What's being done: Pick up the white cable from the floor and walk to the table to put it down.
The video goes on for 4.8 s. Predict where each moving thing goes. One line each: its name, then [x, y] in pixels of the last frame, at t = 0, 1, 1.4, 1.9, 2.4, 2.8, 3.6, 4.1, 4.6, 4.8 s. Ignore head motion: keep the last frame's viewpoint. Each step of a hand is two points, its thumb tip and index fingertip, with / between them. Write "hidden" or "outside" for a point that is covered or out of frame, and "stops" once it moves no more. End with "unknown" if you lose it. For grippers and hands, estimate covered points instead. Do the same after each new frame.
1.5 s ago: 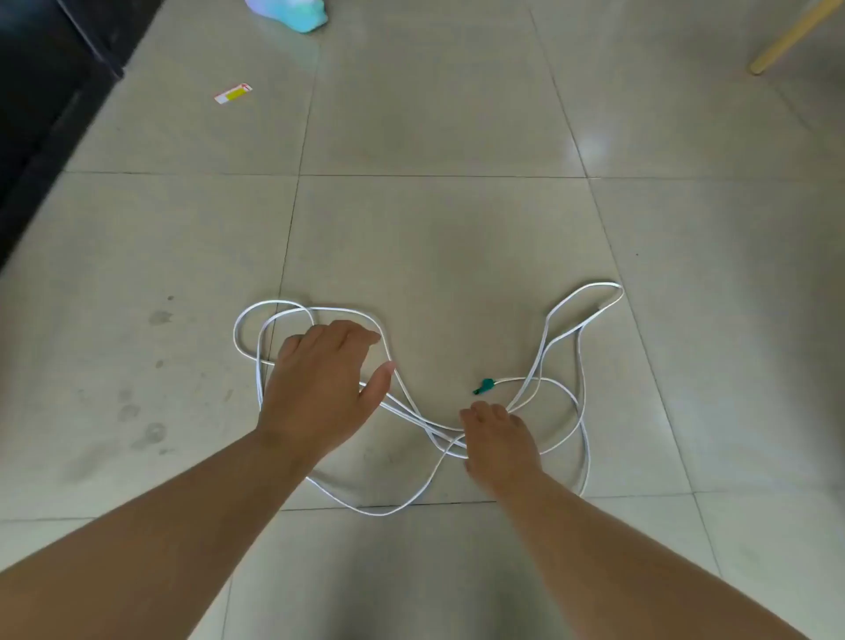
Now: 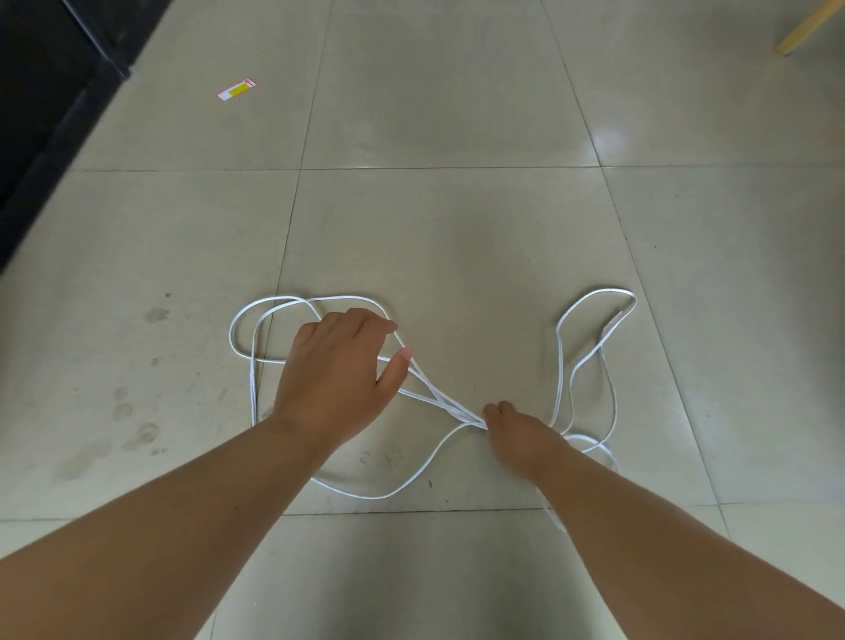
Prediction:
white cable with green plug: [456, 412] outside hidden hidden hidden hidden outside outside outside outside
right hand: [501, 420]/[491, 407] outside unknown

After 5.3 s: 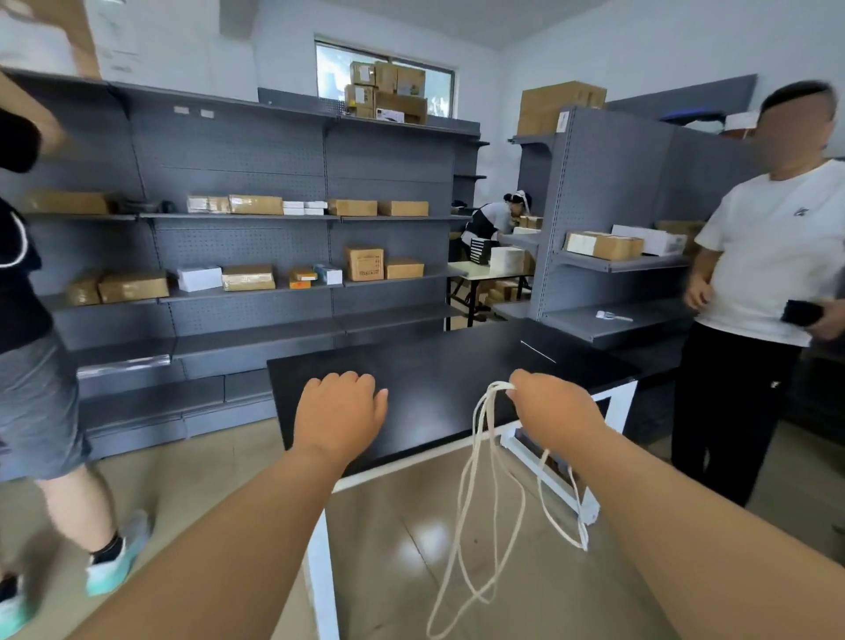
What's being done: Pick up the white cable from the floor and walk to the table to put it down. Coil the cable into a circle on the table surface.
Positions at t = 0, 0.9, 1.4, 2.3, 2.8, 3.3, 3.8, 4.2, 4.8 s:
white cable with green plug: [488, 429] [375, 309] [400, 347] [447, 406] [447, 406] [448, 408] [454, 348] [440, 322] [401, 321]
left hand: [380, 384]/[361, 397] [333, 279]/[324, 289] [367, 298]/[361, 306] [411, 326]/[404, 334] [426, 333]/[419, 342] [428, 333]/[422, 343] [439, 304]/[435, 301] [433, 266]/[421, 263] [408, 229]/[409, 235]
right hand: [511, 386]/[520, 393] [398, 259]/[401, 264] [431, 303]/[428, 305] [477, 362]/[469, 355] [480, 360]/[474, 362] [497, 379]/[491, 374] [457, 295]/[457, 292] [451, 245]/[454, 241] [440, 250]/[436, 245]

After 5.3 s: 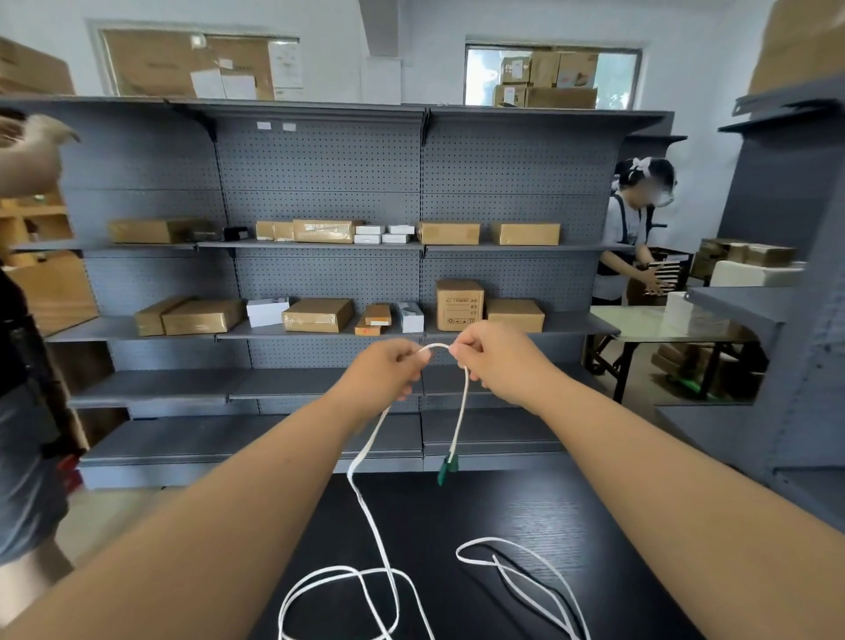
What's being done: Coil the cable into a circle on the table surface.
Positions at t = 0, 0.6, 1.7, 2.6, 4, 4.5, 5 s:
white cable with green plug: [370, 515] [377, 507] [415, 495] [407, 424] [424, 405] [441, 396] [460, 377]
left hand: [428, 348]/[432, 368] [403, 404]/[396, 433] [409, 351]/[431, 360] [428, 319]/[436, 340] [445, 342]/[451, 346] [441, 362]/[455, 370] [424, 346]/[442, 356]
right hand: [451, 341]/[452, 359] [507, 318]/[497, 332] [524, 312]/[508, 321] [489, 321]/[481, 313] [486, 308]/[481, 320] [522, 300]/[511, 305] [533, 301]/[521, 310]

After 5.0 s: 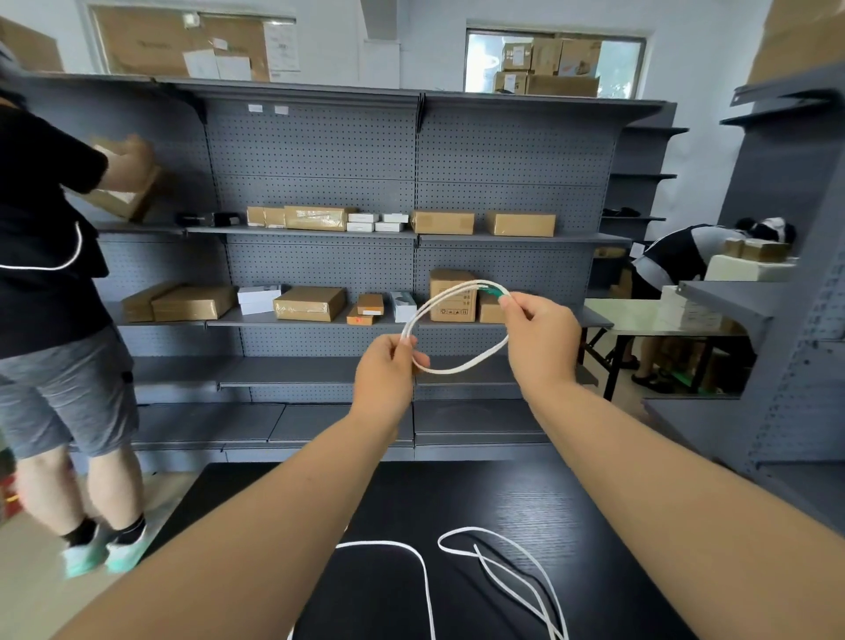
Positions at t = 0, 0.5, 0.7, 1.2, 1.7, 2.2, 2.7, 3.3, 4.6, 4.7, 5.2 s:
white cable with green plug: [442, 367] [435, 375] [429, 380] [423, 398] [422, 407] [432, 393] [431, 375] [417, 385] [427, 382] stops
left hand: [402, 334]/[420, 345] [401, 317]/[415, 322] [401, 314]/[413, 320] [423, 325]/[428, 337] [431, 336]/[436, 350] [422, 335]/[438, 340] [416, 338]/[432, 337] [410, 316]/[412, 316] [425, 355]/[421, 356] [428, 356]/[413, 359] [413, 341]/[413, 337]
right hand: [512, 291]/[501, 299] [497, 351]/[486, 348] [483, 367]/[473, 367] [449, 330]/[448, 316] [445, 342]/[456, 360] [474, 299]/[468, 313] [498, 302]/[489, 298] [471, 357]/[464, 362] [477, 291]/[460, 296] [480, 290]/[465, 292] [484, 306]/[468, 305]

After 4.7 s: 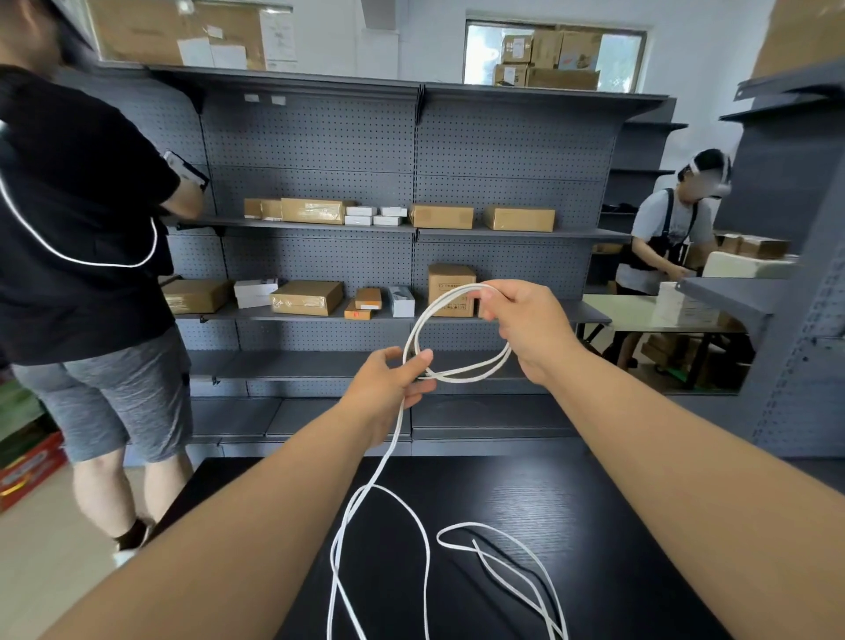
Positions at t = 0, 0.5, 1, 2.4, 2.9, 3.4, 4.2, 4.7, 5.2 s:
white cable with green plug: [432, 376] [431, 372] [407, 411] [414, 433] [417, 410] [414, 394] [415, 404] [427, 366] [425, 379]
left hand: [430, 351]/[414, 354] [415, 336]/[415, 332] [413, 321]/[424, 308] [436, 346]/[434, 316] [424, 354]/[420, 365] [403, 321]/[421, 335] [430, 316]/[431, 335] [414, 295]/[432, 314] [434, 285]/[433, 308]
right hand: [484, 284]/[468, 286] [487, 301]/[471, 300] [450, 359]/[441, 346] [448, 343]/[443, 360] [474, 321]/[461, 313] [479, 326]/[463, 329] [447, 317]/[436, 340] [494, 282]/[471, 292] [457, 293]/[446, 309]

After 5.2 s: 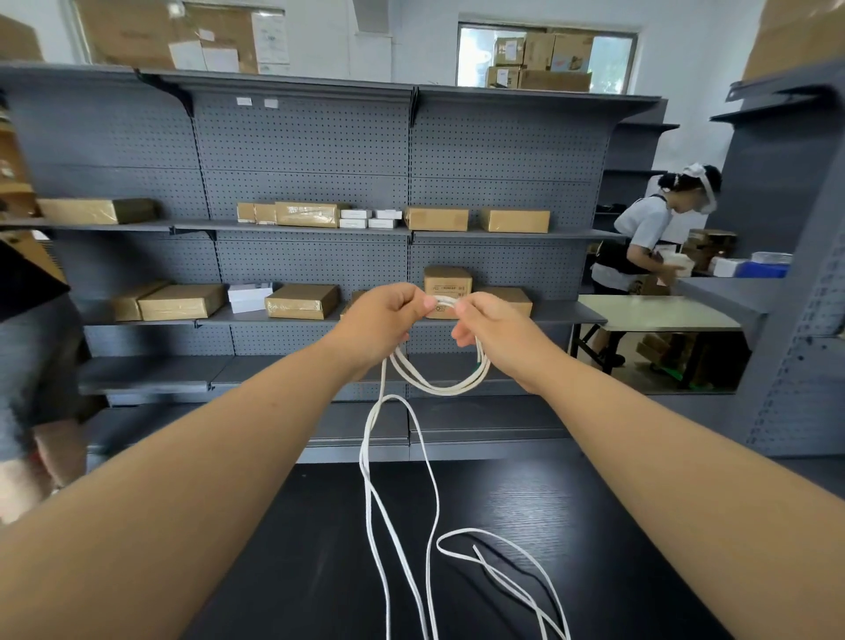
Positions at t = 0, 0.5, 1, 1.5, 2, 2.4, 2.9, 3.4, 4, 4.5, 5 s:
white cable with green plug: [422, 387] [423, 387] [407, 374] [383, 382] [387, 386] [406, 384] [426, 382] [415, 392] [424, 392] [421, 384] [421, 397]
left hand: [431, 291]/[431, 314] [419, 357]/[419, 343] [327, 287]/[327, 292] [298, 278]/[294, 288] [341, 329]/[360, 354] [374, 320]/[405, 324] [395, 313]/[428, 331] [415, 287]/[416, 321] [405, 313]/[422, 344] [395, 305]/[408, 328] [423, 311]/[413, 333]
right hand: [455, 298]/[443, 314] [449, 287]/[445, 311] [442, 289]/[437, 311] [415, 296]/[417, 320] [421, 296]/[418, 322] [441, 286]/[431, 309] [480, 274]/[466, 297] [473, 306]/[451, 326] [468, 286]/[458, 313] [475, 303]/[451, 322] [443, 321]/[443, 336]

